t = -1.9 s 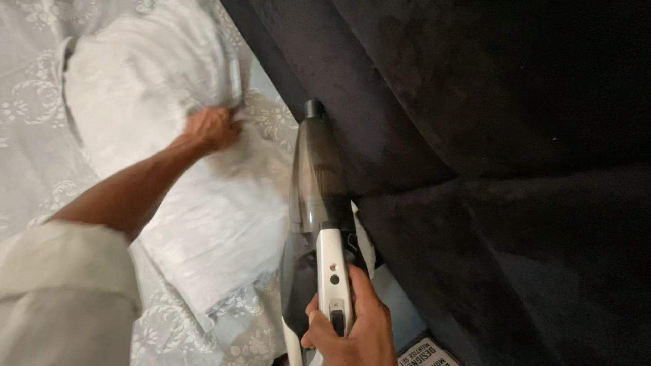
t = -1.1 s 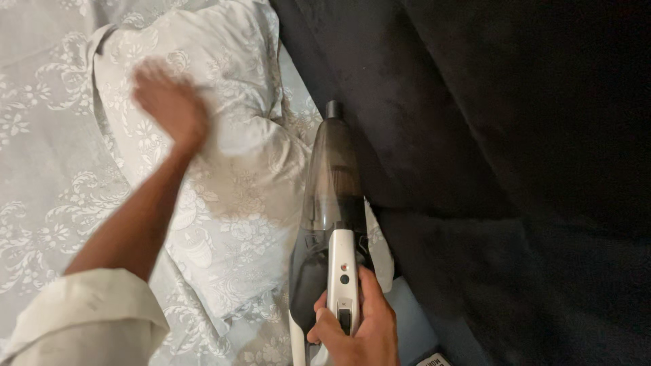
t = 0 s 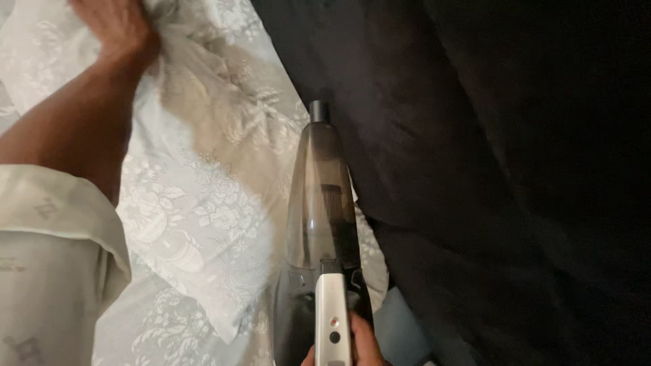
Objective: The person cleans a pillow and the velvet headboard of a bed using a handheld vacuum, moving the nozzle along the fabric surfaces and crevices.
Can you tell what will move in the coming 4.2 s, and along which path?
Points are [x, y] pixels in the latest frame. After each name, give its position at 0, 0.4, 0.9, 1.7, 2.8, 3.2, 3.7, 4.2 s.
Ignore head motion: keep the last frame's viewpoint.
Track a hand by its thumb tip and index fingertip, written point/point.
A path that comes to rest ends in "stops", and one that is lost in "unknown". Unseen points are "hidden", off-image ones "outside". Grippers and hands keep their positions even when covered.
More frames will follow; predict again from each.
black and silver handheld vacuum: [323, 259] [333, 259] [345, 313] outside outside outside outside outside
grey floral pillow: [179, 155] [166, 143] [157, 145] [159, 131] stops
right hand: [326, 340]/[331, 296] [340, 344]/[343, 298] outside/[355, 345] outside outside outside outside outside

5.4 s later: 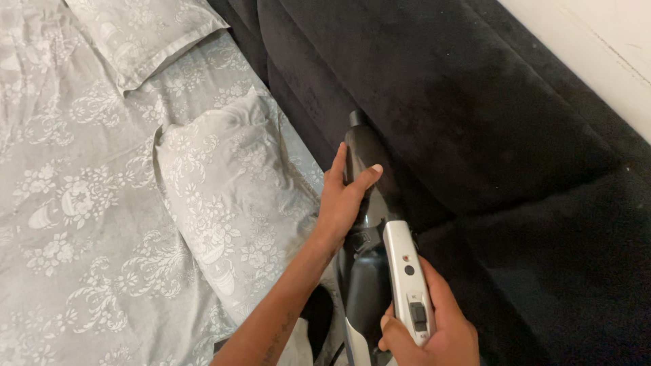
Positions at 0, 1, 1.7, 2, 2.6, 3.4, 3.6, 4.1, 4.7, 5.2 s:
black and silver handheld vacuum: [378, 239] [367, 255] [379, 299] [382, 315] [395, 346] outside outside outside [389, 346] [370, 314]
left hand: [378, 169]/[342, 145] [368, 185]/[337, 159] [385, 230]/[352, 199] [390, 246]/[356, 212] [407, 272]/[369, 231] [440, 299]/[397, 249] [441, 305]/[400, 254] [430, 303]/[393, 257] [398, 281]/[366, 247] [376, 256]/[348, 232]
right hand: [393, 323]/[415, 259] [376, 339]/[401, 276] outside/[414, 323] outside/[420, 339] outside outside outside outside outside outside/[400, 328]

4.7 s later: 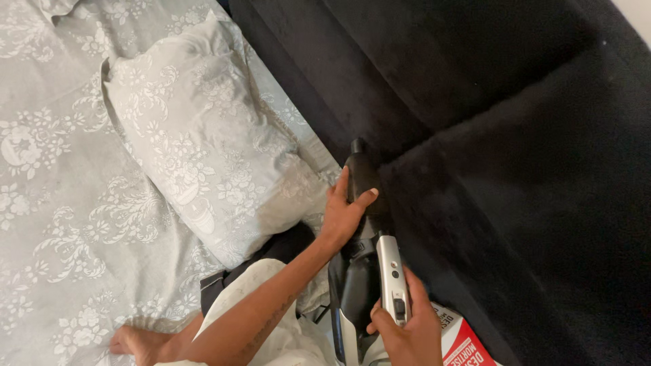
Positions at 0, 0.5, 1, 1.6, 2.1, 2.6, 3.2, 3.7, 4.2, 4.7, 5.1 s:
black and silver handheld vacuum: [366, 247] [348, 226] [327, 185] [308, 149] [293, 124] [274, 92] [254, 62] [249, 48] [258, 62] [277, 99] [295, 134]
left hand: [374, 192]/[343, 167] [352, 175]/[324, 157] [330, 142]/[306, 131] [308, 113]/[287, 108] [291, 91]/[271, 90] [268, 64]/[254, 65] [246, 36]/[233, 39] [242, 16]/[228, 16] [253, 30]/[238, 29] [276, 66]/[260, 63] [294, 99]/[278, 93]
right hand: [375, 305]/[396, 262] [356, 266]/[375, 234] [333, 213]/[349, 188] [313, 165]/[322, 144] [297, 134]/[305, 117] [275, 92]/[280, 83] [255, 58]/[254, 50] [248, 48]/[253, 36] [256, 66]/[263, 53] [279, 105]/[287, 92] [297, 148]/[306, 126]

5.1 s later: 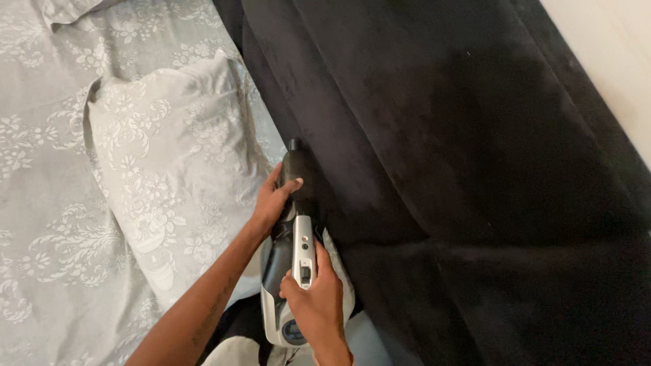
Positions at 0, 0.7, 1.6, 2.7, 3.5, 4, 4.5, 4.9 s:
black and silver handheld vacuum: [291, 234] [308, 322] outside outside outside outside outside outside
left hand: [299, 181]/[281, 163] [324, 258]/[308, 227] [358, 320]/[341, 280] outside/[364, 309] outside/[386, 335] outside/[410, 343] outside/[397, 314] outside/[379, 289]
right hand: [287, 278]/[306, 236] outside/[329, 339] outside outside outside outside outside outside

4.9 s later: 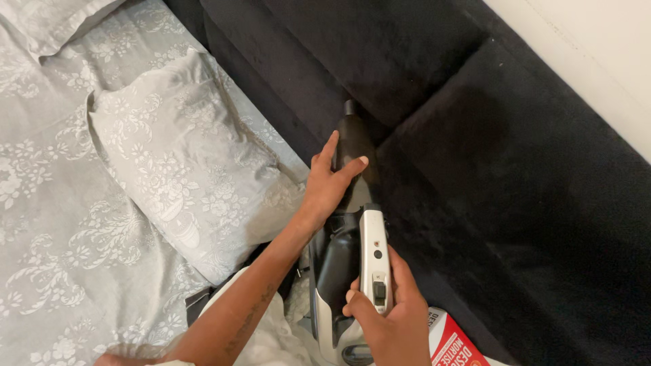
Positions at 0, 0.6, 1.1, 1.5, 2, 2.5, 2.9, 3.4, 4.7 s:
black and silver handheld vacuum: [352, 224] [341, 212] [328, 197] [311, 181] [289, 166] [273, 157] [266, 151] [263, 140] [258, 149]
left hand: [364, 160]/[334, 134] [350, 149]/[319, 122] [334, 135]/[303, 111] [313, 121]/[287, 99] [290, 110]/[265, 91] [272, 104]/[250, 87] [263, 100]/[240, 86] [259, 90]/[236, 78] [259, 101]/[235, 93]
right hand: [350, 291]/[374, 241] [344, 275]/[362, 224] [333, 258]/[350, 208] [315, 241]/[332, 192] [291, 218]/[308, 173] [277, 206]/[292, 164] [269, 194]/[283, 157] [266, 176]/[279, 144] [253, 173]/[265, 148]

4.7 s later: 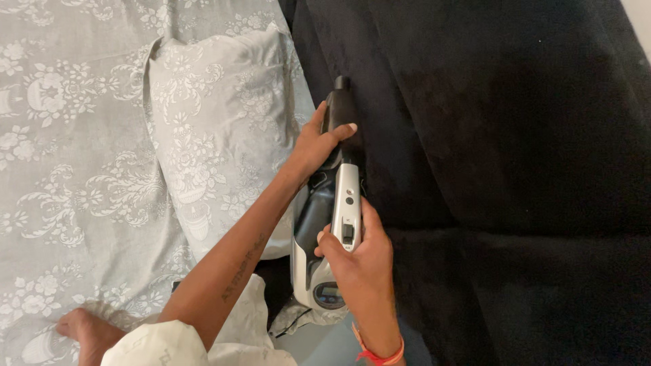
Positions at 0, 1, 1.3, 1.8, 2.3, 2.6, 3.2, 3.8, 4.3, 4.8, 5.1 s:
black and silver handheld vacuum: [332, 187] [344, 269] [354, 292] [382, 322] [410, 332] [439, 327] [463, 301] [445, 250] [447, 294] outside outside
left hand: [351, 129]/[323, 103] [370, 209]/[341, 171] [384, 229]/[348, 187] [420, 253]/[376, 197] [463, 259]/[405, 181] [507, 254]/[435, 162] [549, 225]/[466, 114] [519, 159]/[438, 59] [524, 214]/[444, 106] [576, 316]/[498, 181] outside/[512, 226]
right hand: [324, 230]/[345, 196] [334, 331]/[361, 282] [346, 359]/[371, 306] outside/[407, 343] outside/[440, 362] outside outside/[493, 356] outside/[478, 299] outside/[472, 340] outside outside

